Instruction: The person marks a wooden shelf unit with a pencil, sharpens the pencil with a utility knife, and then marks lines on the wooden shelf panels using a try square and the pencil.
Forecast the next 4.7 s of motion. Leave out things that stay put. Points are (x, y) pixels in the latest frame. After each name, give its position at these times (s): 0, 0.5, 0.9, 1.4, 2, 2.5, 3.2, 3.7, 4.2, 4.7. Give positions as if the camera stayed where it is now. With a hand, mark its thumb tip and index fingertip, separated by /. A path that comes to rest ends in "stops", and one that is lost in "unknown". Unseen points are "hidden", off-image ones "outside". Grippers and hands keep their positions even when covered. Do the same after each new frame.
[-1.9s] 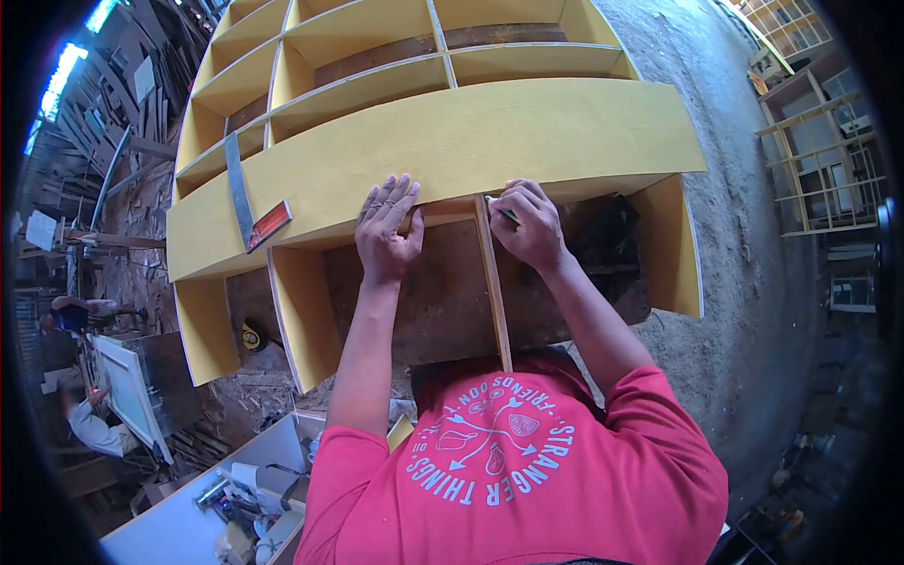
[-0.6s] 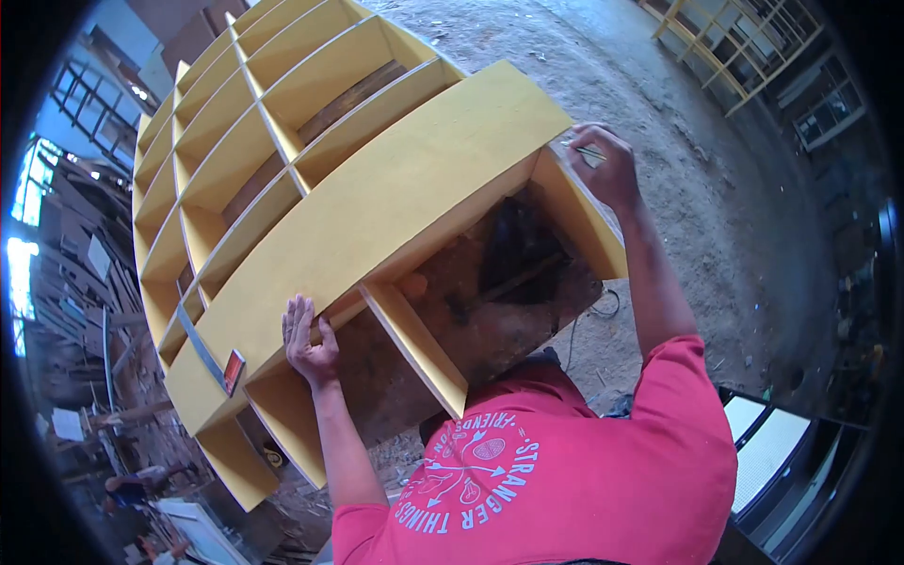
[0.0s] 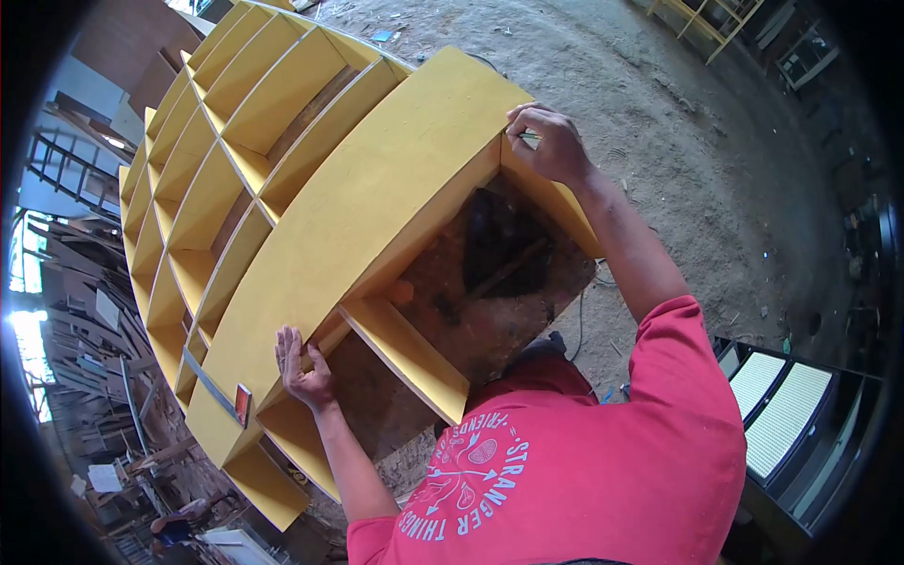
green and yellow pencil: (527, 136) (525, 137) (524, 136) (528, 132) (529, 132) (527, 133) (534, 131) (544, 109) (339, 282) (228, 407)
left hand: (308, 344)/(297, 329) (308, 343)/(297, 329) (308, 344)/(297, 329) (307, 344)/(296, 328) (308, 344)/(297, 329) (307, 345)/(296, 328) (308, 343)/(296, 329) (309, 346)/(296, 328) (270, 427)/(267, 421) (254, 438)/(256, 432)
right hand: (517, 137)/(516, 132) (515, 136)/(518, 131) (515, 136)/(517, 132) (518, 131)/(520, 127) (520, 132)/(522, 127) (519, 132)/(521, 127) (521, 131)/(525, 128) (535, 115)/(542, 112) (526, 116)/(520, 100) (248, 423)/(232, 412)

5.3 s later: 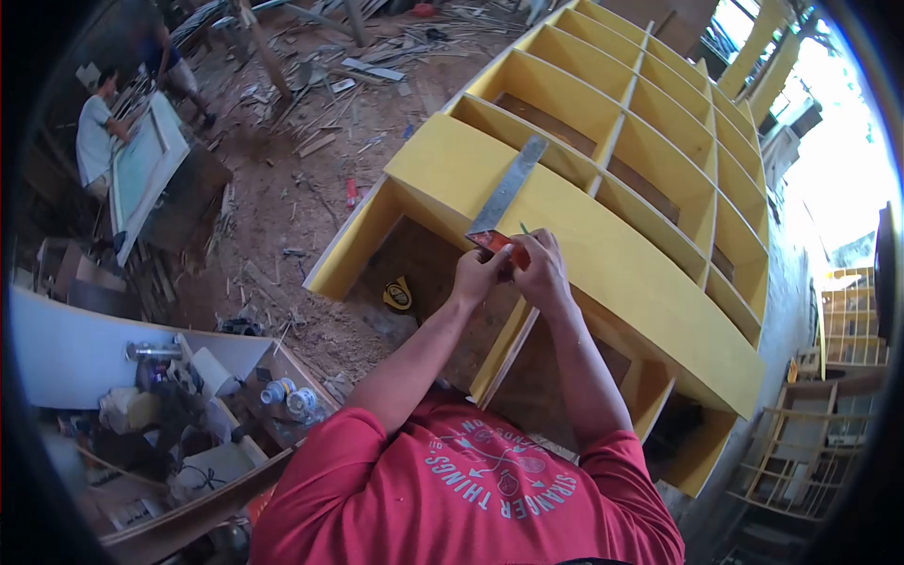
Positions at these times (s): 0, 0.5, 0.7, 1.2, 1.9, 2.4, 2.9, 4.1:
green and yellow pencil: (525, 232) (435, 184) (431, 177) (432, 179) (434, 181) (423, 164) (427, 176) (395, 147)
steel try square with red handle: (499, 202) (428, 164) (424, 162) (428, 161) (427, 162) (428, 162) (426, 159) (432, 155)
left hand: (506, 245)/(508, 254) (418, 197)/(425, 198) (413, 190)/(422, 194) stops
right hand: (513, 262)/(515, 238) (424, 215)/(425, 190) (419, 211)/(419, 184) (419, 211)/(419, 183) (421, 212)/(420, 183) (409, 189)/(415, 161) (416, 204)/(415, 176) (383, 148)/(396, 157)

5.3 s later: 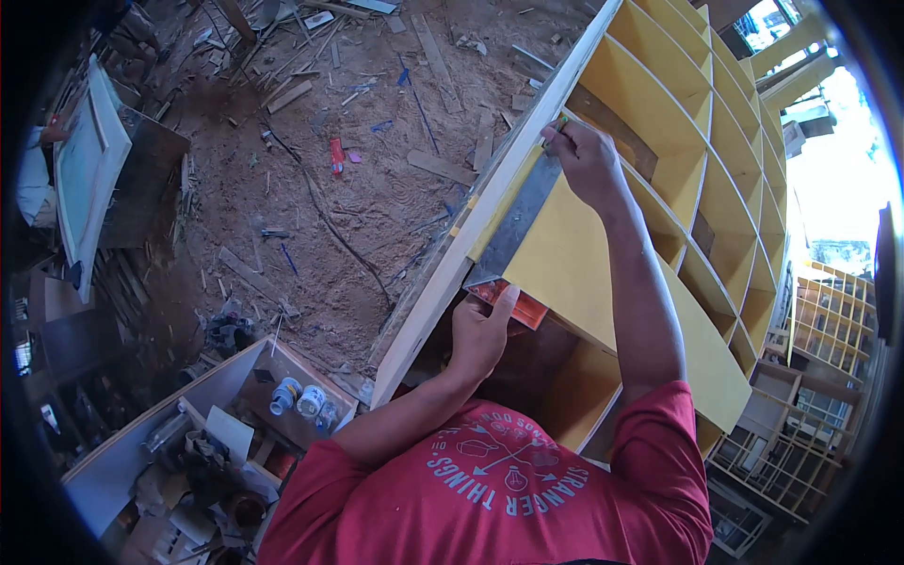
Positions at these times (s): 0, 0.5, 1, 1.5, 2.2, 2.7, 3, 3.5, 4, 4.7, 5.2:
green and yellow pencil: (555, 130) (628, 255) (672, 377) (678, 416) (661, 440) (656, 442) (663, 421) (692, 306) (684, 303) (689, 361) (684, 357)
steel try square with red handle: (514, 226) (526, 205) (590, 312) (648, 336) (657, 352) (664, 349) stops
left hand: (510, 288)/(515, 287) (505, 293)/(509, 287) (560, 358)/(562, 342) (607, 377)/(630, 373) (609, 386)/(634, 378) (609, 388)/(639, 376) stops
right hand: (544, 137)/(558, 149) (475, 280)/(471, 270) (666, 378)/(666, 356) (678, 410)/(679, 396) (661, 434)/(664, 424) (653, 436)/(656, 426) (664, 416)/(666, 405) (693, 307)/(689, 297) (683, 304)/(677, 294) (693, 361)/(683, 350) (690, 357)/(680, 346)

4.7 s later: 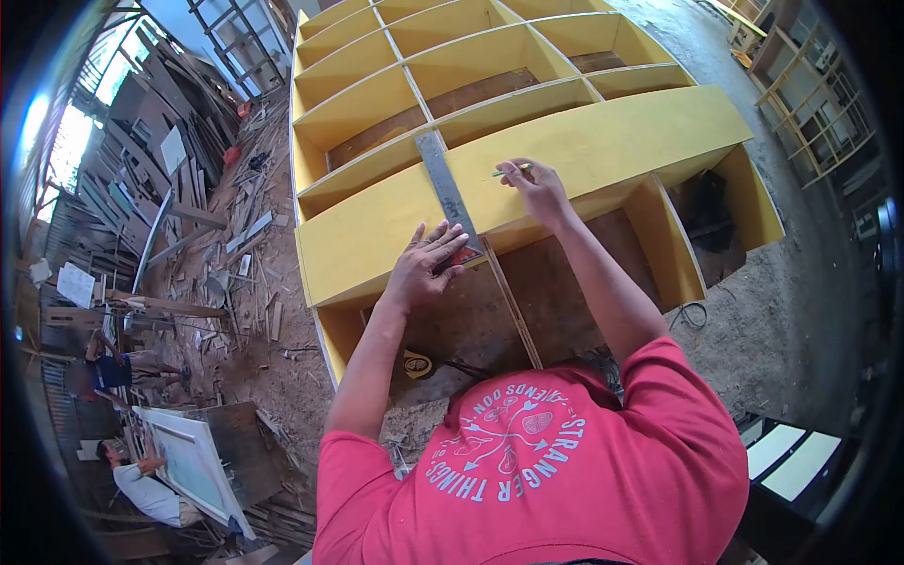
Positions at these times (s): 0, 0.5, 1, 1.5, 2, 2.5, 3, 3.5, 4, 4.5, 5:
green and yellow pencil: (511, 171) (510, 175) (489, 156) (456, 144) (505, 229) (574, 261) (675, 247) (718, 209) (708, 198) (658, 116) (621, 94)
steel try square with red handle: (451, 201) (454, 198) (457, 196) (456, 196) (457, 196) (443, 207) (546, 182) (642, 144) (637, 139) stops
right hand: (505, 168)/(501, 173) (504, 168)/(498, 174) (478, 153)/(481, 156) (446, 145)/(449, 145) (490, 226)/(503, 233) (571, 253)/(565, 262) (677, 241)/(664, 243) (719, 205)/(709, 208) (708, 192)/(699, 196) (654, 113)/(649, 114) (618, 91)/(617, 101)

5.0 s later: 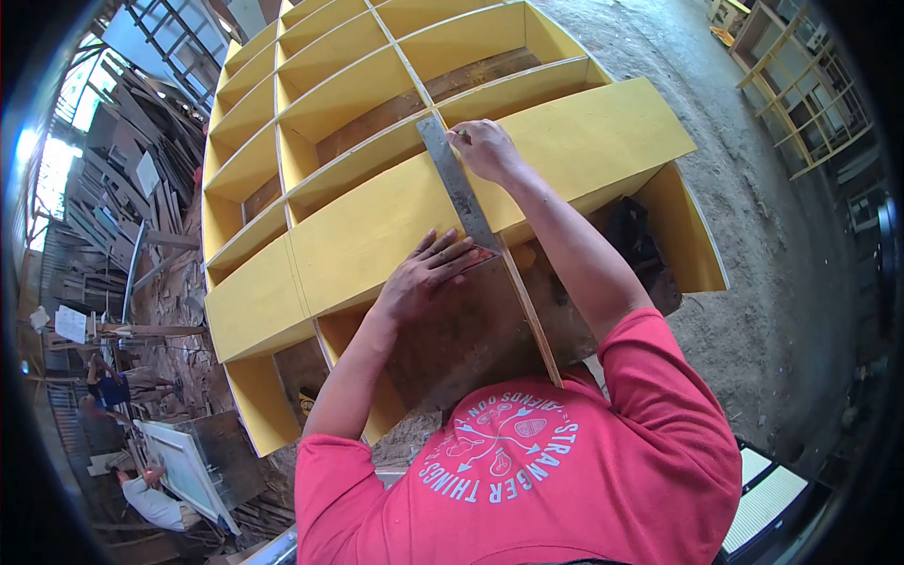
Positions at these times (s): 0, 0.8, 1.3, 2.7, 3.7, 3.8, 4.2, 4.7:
green and yellow pencil: (458, 133) (539, 184) (534, 189) (519, 214) (711, 317) (722, 297) (745, 205) (727, 163)
steel try square with red handle: (460, 194) (467, 195) (470, 194) (472, 192) (561, 194) (600, 178) (662, 133) (649, 120)
left hand: (461, 278)/(479, 254) (463, 278)/(482, 254) (468, 276)/(486, 250) (468, 275)/(486, 250) (547, 264)/(567, 239) (583, 249)/(604, 226) (654, 200)/(667, 178) (652, 185)/(665, 161)
right hand: (447, 133)/(458, 141) (538, 176)/(529, 184) (533, 180)/(524, 189) (505, 216)/(524, 226) (720, 309)/(704, 311) (730, 289)/(714, 290) (748, 197)/(734, 204) (728, 155)/(716, 165)

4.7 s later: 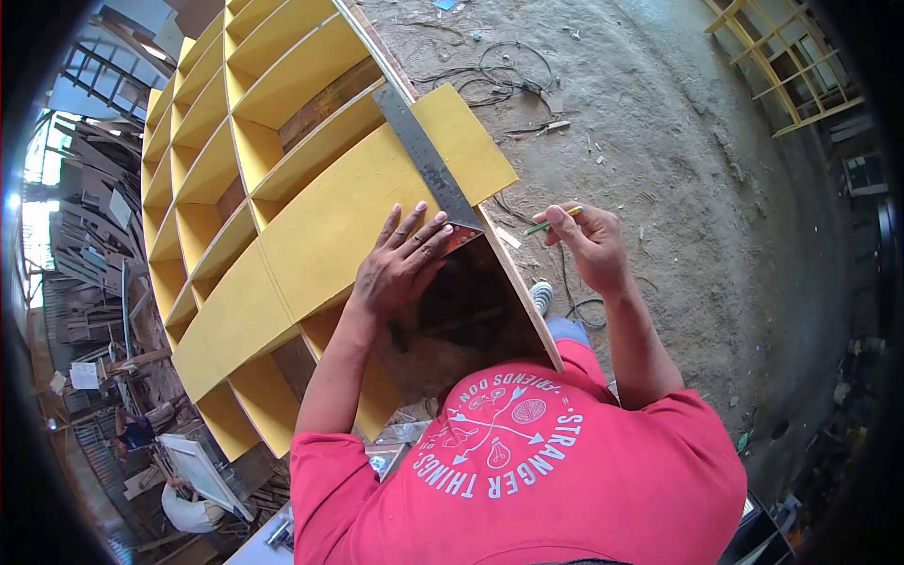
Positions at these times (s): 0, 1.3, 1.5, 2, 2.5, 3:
green and yellow pencil: (554, 220) (422, 95) (420, 99) (491, 197) (495, 160) (492, 162)
right hand: (549, 212)/(538, 223) (407, 99)/(413, 96) (403, 102)/(412, 101) (476, 196)/(507, 209) (489, 158)/(484, 156) (484, 158)/(480, 155)

